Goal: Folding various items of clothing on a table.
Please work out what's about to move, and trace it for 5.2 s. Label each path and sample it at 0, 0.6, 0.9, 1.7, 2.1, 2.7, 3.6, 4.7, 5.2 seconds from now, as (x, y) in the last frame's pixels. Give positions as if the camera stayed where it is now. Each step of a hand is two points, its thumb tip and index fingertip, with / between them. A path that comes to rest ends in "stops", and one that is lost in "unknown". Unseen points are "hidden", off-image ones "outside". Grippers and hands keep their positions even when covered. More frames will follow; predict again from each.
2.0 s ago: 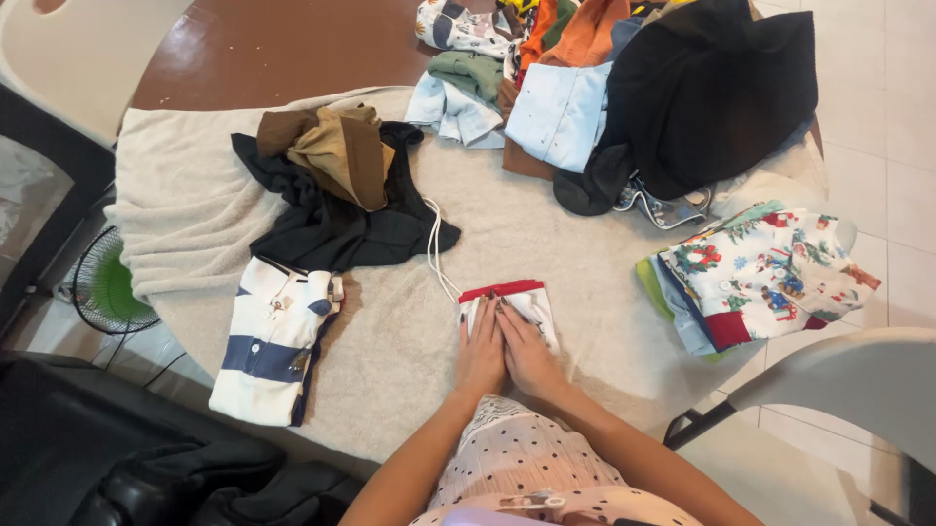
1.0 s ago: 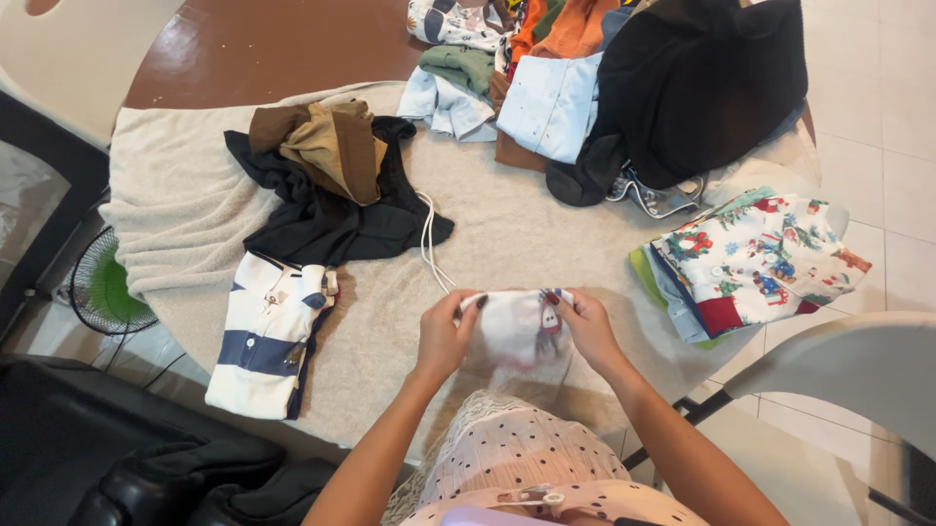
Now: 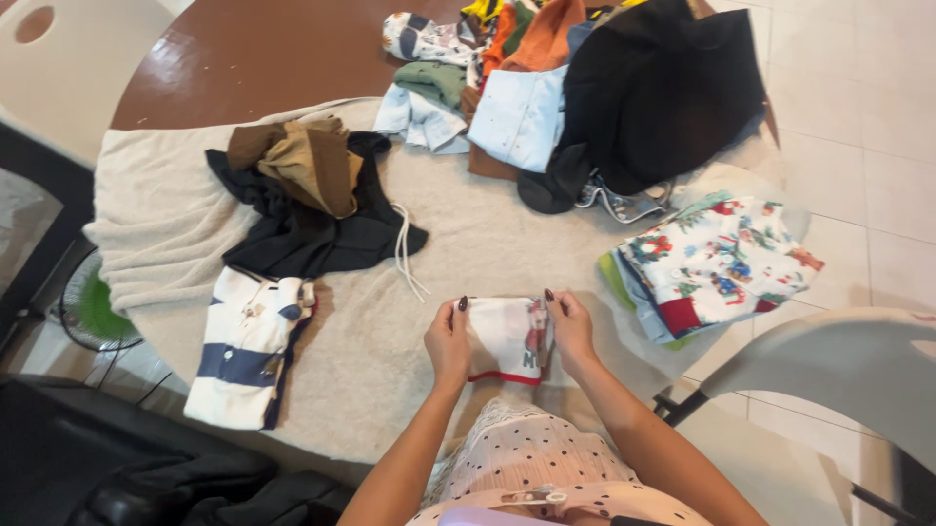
white printed garment with red trim: (506, 338) (517, 326) (542, 335) (569, 338) (562, 341) (551, 327) (551, 319) (534, 313) (625, 252)
left hand: (461, 304)/(466, 304) (484, 287)/(488, 286) (534, 291)/(539, 290) (556, 301)/(561, 301) (544, 301)/(552, 300) (508, 298)/(509, 297) (543, 324)/(514, 296) (515, 295)/(502, 305) (599, 242)/(572, 229)
right hand: (548, 295)/(540, 302) (591, 283)/(585, 285) (569, 300)/(563, 299) (614, 294)/(605, 281) (598, 318)/(596, 314) (593, 292)/(587, 289) (594, 317)/(605, 286) (564, 308)/(566, 305) (683, 253)/(702, 200)

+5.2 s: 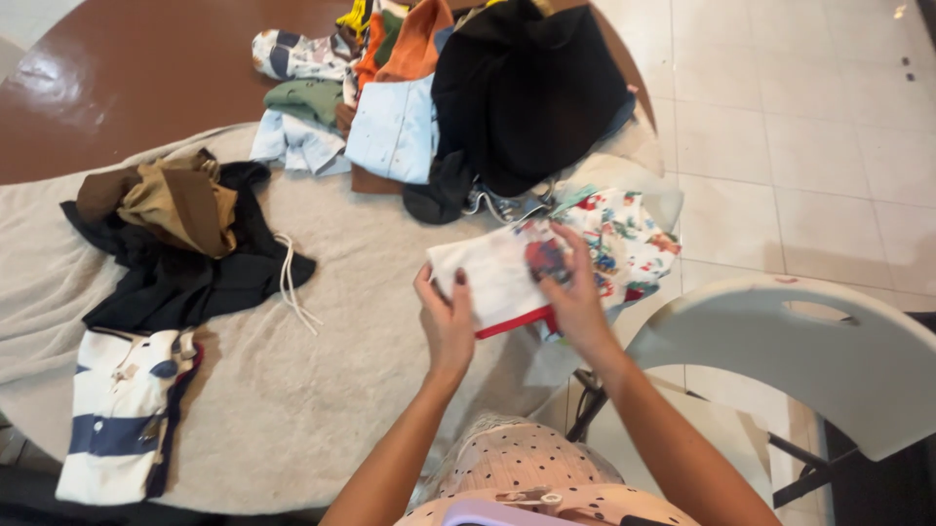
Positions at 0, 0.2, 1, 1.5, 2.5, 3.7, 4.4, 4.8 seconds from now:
white printed garment with red trim: (500, 278) (554, 256) (594, 250) (587, 257) (591, 268) (619, 269) stops
light blue button-up shirt: (393, 129) (393, 129) (393, 129) (393, 129) (393, 129) (423, 210) (433, 253) (408, 266)
left hand: (458, 277)/(436, 264) (521, 273)/(503, 233) (584, 268)/(555, 228) (596, 282)/(576, 237) (566, 284)/(542, 236) (425, 262)/(408, 238) (380, 285)/(379, 280) (347, 321)/(333, 301)
right hand: (541, 279)/(553, 224) (606, 254)/(595, 219) (624, 239)/(624, 209) (594, 245)/(594, 215) (578, 257)/(576, 218) (431, 277)/(428, 284) (461, 255)/(470, 237) (487, 216)/(479, 204)

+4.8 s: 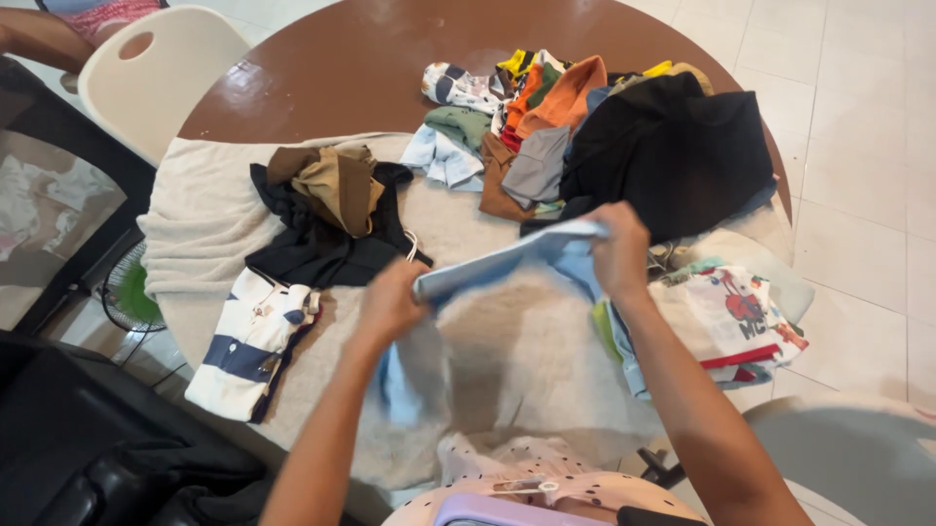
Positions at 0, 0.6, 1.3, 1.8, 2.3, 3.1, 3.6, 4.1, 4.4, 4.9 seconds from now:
light blue button-up shirt: (505, 263) (457, 341) (452, 340) (459, 340) (479, 329) (474, 327) (476, 323) (483, 316) stops
left hand: (437, 300)/(430, 280) (400, 374)/(408, 356) (416, 364)/(407, 332) (415, 392)/(428, 355) (332, 309)/(333, 295) (427, 369)/(413, 332) (421, 346)/(422, 315) (431, 347)/(429, 306) (456, 371)/(466, 337) (465, 371)/(460, 336)
right hand: (585, 236)/(581, 223) (545, 379)/(540, 361) (505, 391)/(504, 356) (516, 394)/(518, 366) (576, 303)/(567, 302) (516, 370)/(535, 329) (519, 388)/(529, 350) (507, 391)/(514, 353) (484, 391)/(481, 354) (495, 390)/(488, 355)

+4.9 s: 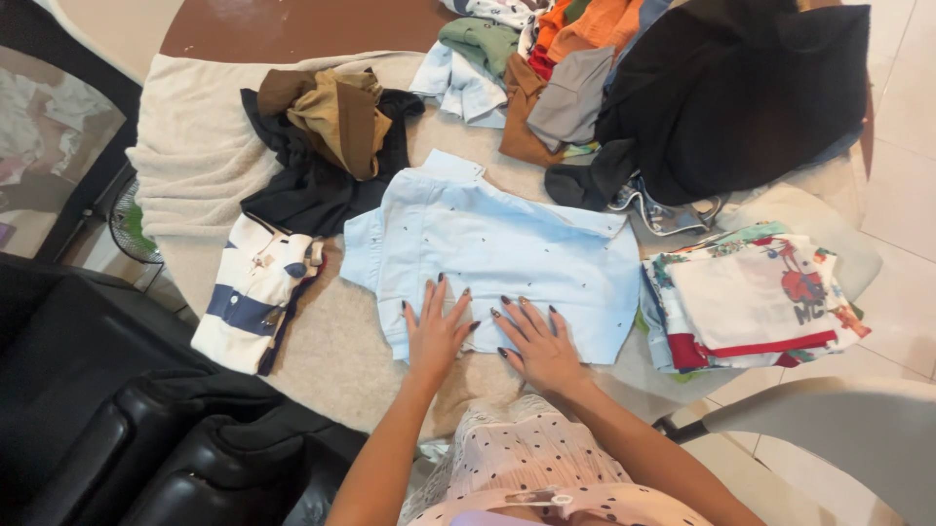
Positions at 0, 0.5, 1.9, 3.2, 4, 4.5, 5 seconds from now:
light blue button-up shirt: (497, 267) (497, 267) (486, 280) (487, 273) (478, 277) (474, 273) (469, 275)
left hand: (473, 328)/(468, 292) (486, 356)/(474, 317) (369, 338)/(376, 330) (371, 295)/(379, 293) (365, 290)/(361, 280) (380, 302)/(375, 275) (373, 298)/(368, 269)
right hand: (503, 350)/(497, 314) (520, 352)/(513, 318) (577, 357)/(574, 349) (584, 317)/(598, 320) (557, 330)/(572, 317) (403, 322)/(408, 283) (556, 333)/(589, 304)

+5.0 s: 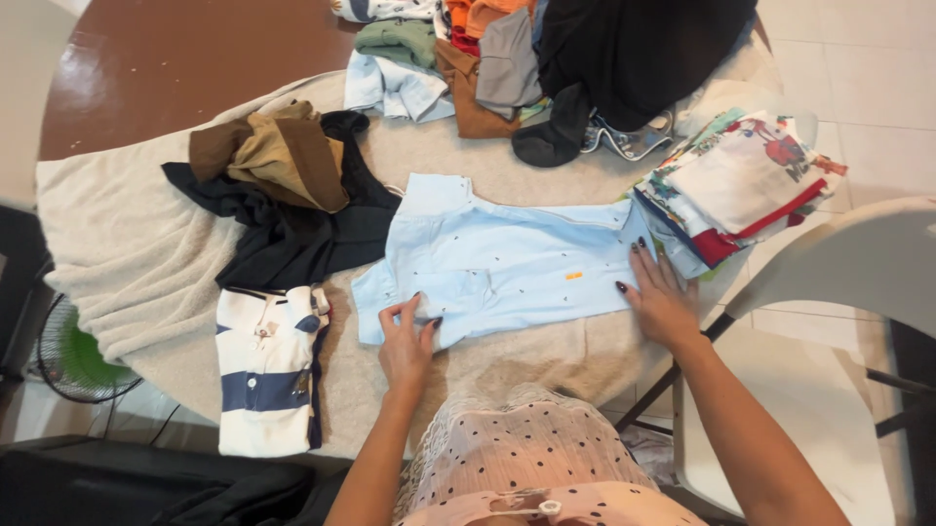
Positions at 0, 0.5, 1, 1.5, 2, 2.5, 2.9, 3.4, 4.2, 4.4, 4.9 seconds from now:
left hand: (432, 324)/(417, 297) (488, 317)/(489, 284) (449, 313)/(423, 275) (413, 227)/(388, 211) (413, 307)/(424, 298) (413, 276)/(406, 256) (468, 296)/(465, 255) (477, 303)/(461, 263) (475, 312)/(470, 276) (503, 331)/(489, 282) (484, 315)/(493, 288)
right hand: (617, 283)/(632, 246) (506, 320)/(491, 289) (565, 297)/(568, 253) (584, 244)/(595, 225) (616, 255)/(609, 247) (610, 263)/(607, 248) (547, 277)/(543, 249) (561, 268)/(569, 228) (530, 293)/(532, 250) (570, 277)/(583, 239) (506, 333)/(497, 332)

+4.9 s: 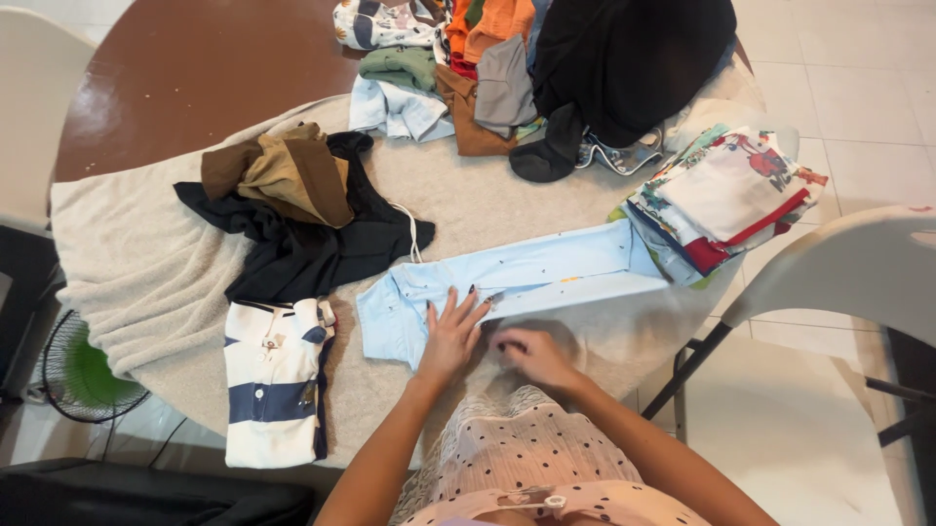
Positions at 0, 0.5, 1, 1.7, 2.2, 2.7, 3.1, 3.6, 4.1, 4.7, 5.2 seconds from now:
light blue button-up shirt: (515, 285) (516, 289) (529, 288) (452, 318) (452, 318) (449, 318) (449, 317) (449, 307) (491, 293) stops
left hand: (480, 331)/(489, 305) (491, 346)/(492, 316) (465, 275)/(485, 259) (401, 286)/(452, 272) (423, 316)/(427, 303) (403, 319)/(376, 289) (449, 331)/(441, 300) (441, 300)/(446, 300) (465, 308)/(459, 296) (493, 329)/(476, 289) (490, 326)/(469, 287)
right hand: (503, 349)/(494, 349) (603, 263)/(577, 257) (619, 268)/(596, 253) (489, 321)/(485, 286) (467, 343)/(458, 306) (473, 339)/(470, 300) (494, 323)/(512, 282) (491, 311)/(492, 299) (524, 362)/(501, 349) (501, 347)/(498, 307) (501, 341)/(499, 301)

